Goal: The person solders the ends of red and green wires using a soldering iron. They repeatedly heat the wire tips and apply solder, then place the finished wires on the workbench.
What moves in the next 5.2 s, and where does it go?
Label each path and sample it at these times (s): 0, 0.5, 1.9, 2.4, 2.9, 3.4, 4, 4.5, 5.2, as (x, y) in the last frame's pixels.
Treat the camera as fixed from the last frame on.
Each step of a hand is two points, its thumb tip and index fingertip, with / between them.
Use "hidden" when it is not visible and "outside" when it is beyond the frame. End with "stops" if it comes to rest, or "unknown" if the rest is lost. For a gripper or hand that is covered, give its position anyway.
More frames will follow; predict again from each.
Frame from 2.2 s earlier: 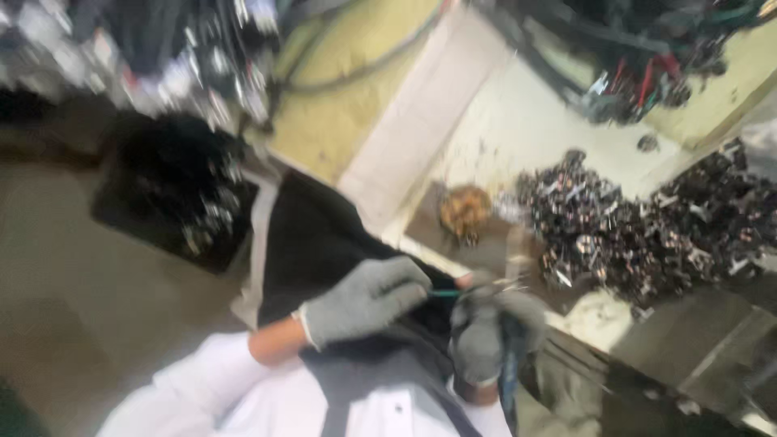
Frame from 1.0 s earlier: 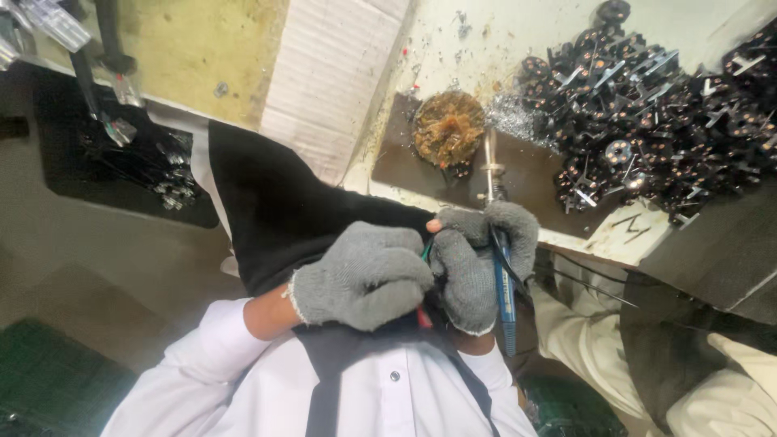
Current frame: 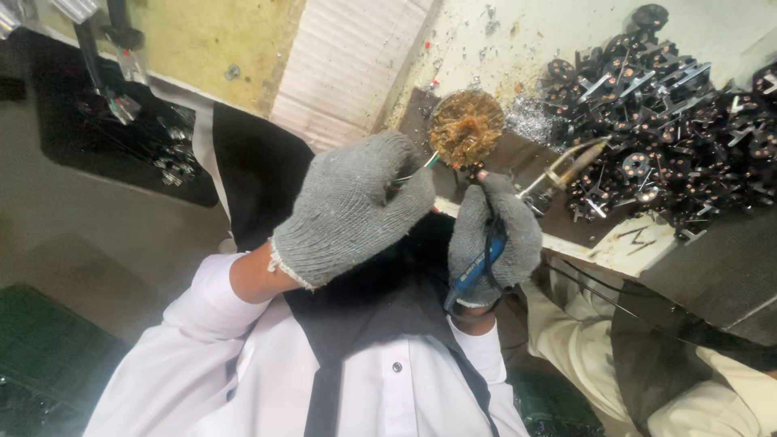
blue-handled soldering iron: (510, 221) (518, 237) (512, 267) (527, 263) (513, 274) (495, 270) (513, 266) (506, 273) (510, 273)
black cable with red, green and white wires: (419, 171) (419, 191) (430, 198) stops
round black switch part with copper contacts: (475, 171) (441, 185) stops
left hand: (429, 177)/(409, 174) (417, 199)/(402, 190) (434, 207)/(419, 201) (435, 206)/(416, 204) (437, 210)/(419, 203) (440, 208)/(425, 200) (439, 209)/(421, 202) stops
right hand: (472, 191)/(495, 196) (491, 217)/(504, 205) (486, 255)/(488, 236) (499, 249)/(493, 230) (488, 262)/(495, 241) (484, 253)/(487, 233) stops

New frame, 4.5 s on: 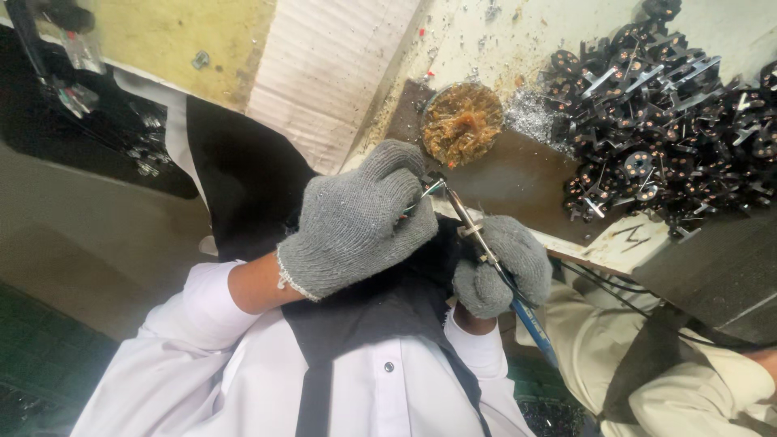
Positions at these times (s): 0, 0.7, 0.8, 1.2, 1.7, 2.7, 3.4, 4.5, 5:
blue-handled soldering iron: (500, 271) (503, 270) (509, 266) (550, 247) (535, 259) (515, 240) (516, 242) (538, 225) (497, 234)
black cable with red, green and white wires: (424, 195) (424, 194) (423, 193) (423, 190) (424, 194) (421, 194) (437, 224) (420, 153) (419, 193)
round black switch part with copper contacts: (436, 183) (436, 183) (436, 183) (436, 183) (436, 183) (436, 183) (452, 218) (431, 179) (432, 201)
left hand: (431, 206)/(411, 201) (432, 207)/(411, 202) (430, 203)/(410, 202) (429, 196)/(410, 195) (436, 195)/(417, 190) (433, 194)/(417, 187) (432, 256)/(430, 240) (423, 176)/(399, 171) (419, 210)/(404, 197)
right hand: (476, 248)/(485, 231) (476, 252)/(482, 232) (490, 255)/(490, 230) (589, 260)/(587, 228) (517, 257)/(509, 215) (499, 247)/(512, 226) (443, 237)/(503, 230) (490, 196)/(545, 207) (441, 223)/(465, 197)

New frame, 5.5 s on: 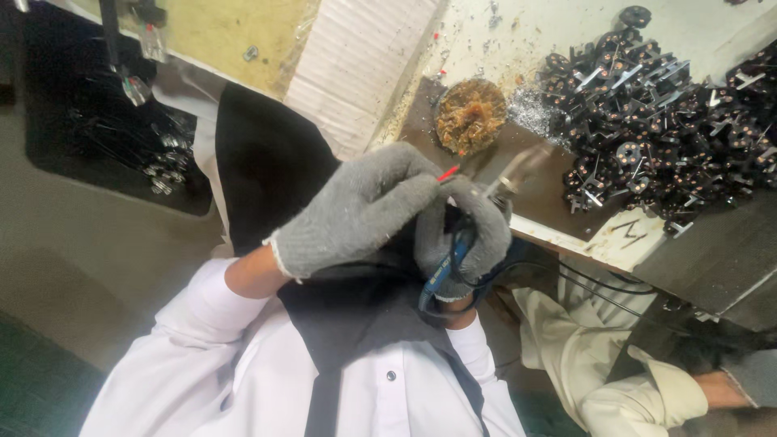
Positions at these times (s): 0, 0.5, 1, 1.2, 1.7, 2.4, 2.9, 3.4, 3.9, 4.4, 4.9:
blue-handled soldering iron: (480, 218) (484, 218) (523, 269) (512, 268) (497, 275) (504, 263) (515, 261) (496, 264) (502, 260) (640, 312) (618, 266)
left hand: (432, 191)/(431, 187) (439, 200)/(419, 185) (439, 195)/(426, 187) (440, 198)/(427, 190) (440, 205)/(425, 195) (437, 201)/(420, 192) (441, 196)/(424, 188) (442, 201)/(425, 188) (440, 196)/(423, 190) stops
right hand: (430, 192)/(451, 188) (445, 195)/(452, 193) (520, 239)/(506, 226) (492, 262)/(491, 238) (474, 250)/(473, 239) (484, 242)/(481, 225) (497, 251)/(503, 227) (475, 235)/(474, 228) (480, 234)/(474, 223) (533, 230)/(526, 212) (577, 237)/(621, 239)

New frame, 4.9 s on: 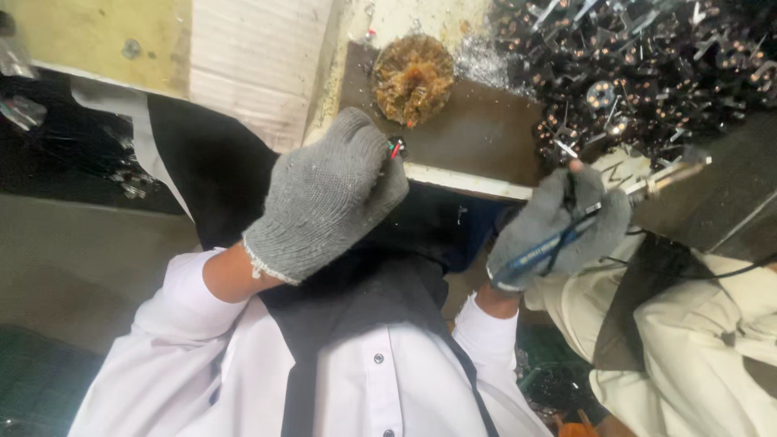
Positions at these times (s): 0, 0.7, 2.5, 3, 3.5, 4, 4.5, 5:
blue-handled soldering iron: (601, 212) (543, 143) (433, 149) (467, 186) (497, 166) (595, 184) (562, 193) (479, 179)
black cable with red, green and white wires: (395, 151) (398, 151) (561, 69) hidden hidden hidden hidden hidden
black cable with red, green and white wires: hidden hidden hidden hidden hidden (391, 202) (401, 185) (407, 200)
round black switch part with copper contacts: (397, 147) (401, 144) outside hidden hidden hidden hidden hidden
round black switch part with copper contacts: hidden (500, 107) hidden (440, 109) stops
left hand: (395, 162)/(377, 157) (402, 164)/(383, 157) (390, 62)/(443, 39) outside outside (376, 213)/(376, 207) (391, 197)/(390, 181) (397, 189)/(398, 201)
right hand: (556, 186)/(603, 182) (492, 136)/(523, 127) (415, 137)/(424, 119) (445, 155)/(471, 124) (466, 152)/(477, 133) (513, 191)/(539, 162) (493, 197)/(524, 156) (425, 194)/(473, 159)

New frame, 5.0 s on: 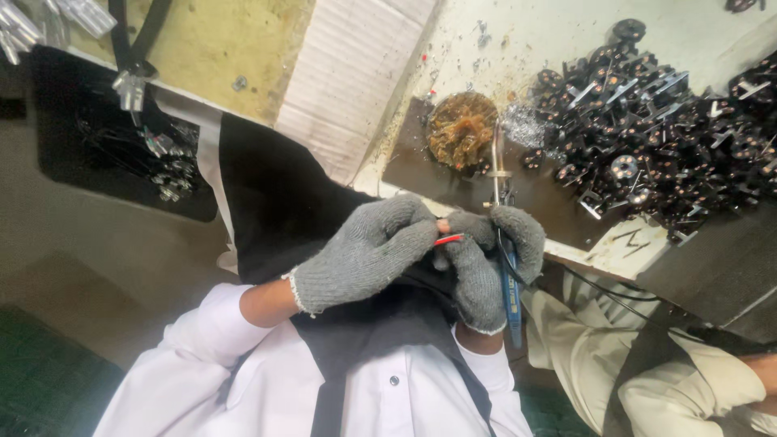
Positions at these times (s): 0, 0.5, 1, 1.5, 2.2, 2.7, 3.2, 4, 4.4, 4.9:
blue-handled soldering iron: (505, 231) (512, 243) (538, 239) (541, 229) (502, 226) (511, 273) (494, 283) (497, 278) (511, 275) (497, 278)
black cable with red, green and white wires: (437, 242) (422, 240) (449, 234) (423, 163) (417, 190) (433, 199) stops
round black switch part with copper contacts: (476, 171) (476, 171) (476, 171) (476, 171) (441, 186) stops
left hand: (430, 230)/(429, 241) (435, 259)/(423, 244) (440, 243)/(435, 228) (426, 169)/(411, 162) (419, 202)/(409, 190) (434, 210)/(423, 199) (439, 212)/(430, 201) (434, 212)/(428, 196) (436, 214)/(426, 198) (438, 220)/(424, 202)
right hand: (454, 238)/(502, 212) (459, 244)/(509, 237) (485, 222)/(503, 218) (499, 203)/(510, 202) (454, 211)/(475, 204) (489, 251)/(494, 240) (472, 247)/(475, 244) (484, 260)/(489, 238) (490, 261)/(494, 241) (480, 257)/(485, 248)

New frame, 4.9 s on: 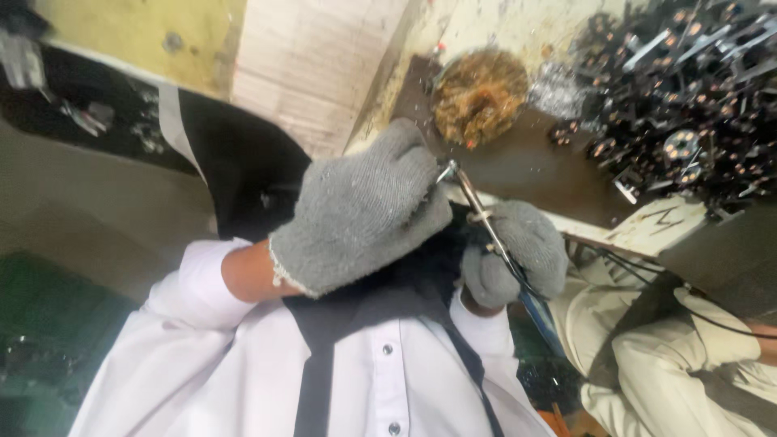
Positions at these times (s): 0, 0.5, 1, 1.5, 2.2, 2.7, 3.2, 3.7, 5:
blue-handled soldering iron: (506, 259) (503, 259) (527, 245) (570, 238) (563, 232) (558, 246) (542, 224) (541, 237) (500, 218)
black cable with red, green and white wires: (439, 177) (438, 174) (436, 172) (441, 169) (436, 173) (438, 174) (420, 191) (440, 210) (420, 192)
round black switch part with copper contacts: (449, 169) (449, 169) (449, 169) (449, 169) (449, 169) (449, 169) (442, 177) (444, 179) (433, 185)
left hand: (442, 197)/(427, 176) (439, 188)/(421, 177) (436, 185)/(419, 177) (433, 180)/(415, 175) (435, 180)/(415, 177) (432, 194)/(415, 179) (443, 200)/(416, 174) (429, 222)/(419, 206) (412, 205)/(403, 189)
right hand: (489, 235)/(494, 223) (500, 241)/(495, 218) (507, 236)/(498, 210) (630, 257)/(664, 205) (564, 242)/(526, 182) (517, 249)/(500, 189) (520, 248)/(497, 235) (475, 226)/(547, 216) (466, 198)/(484, 181)

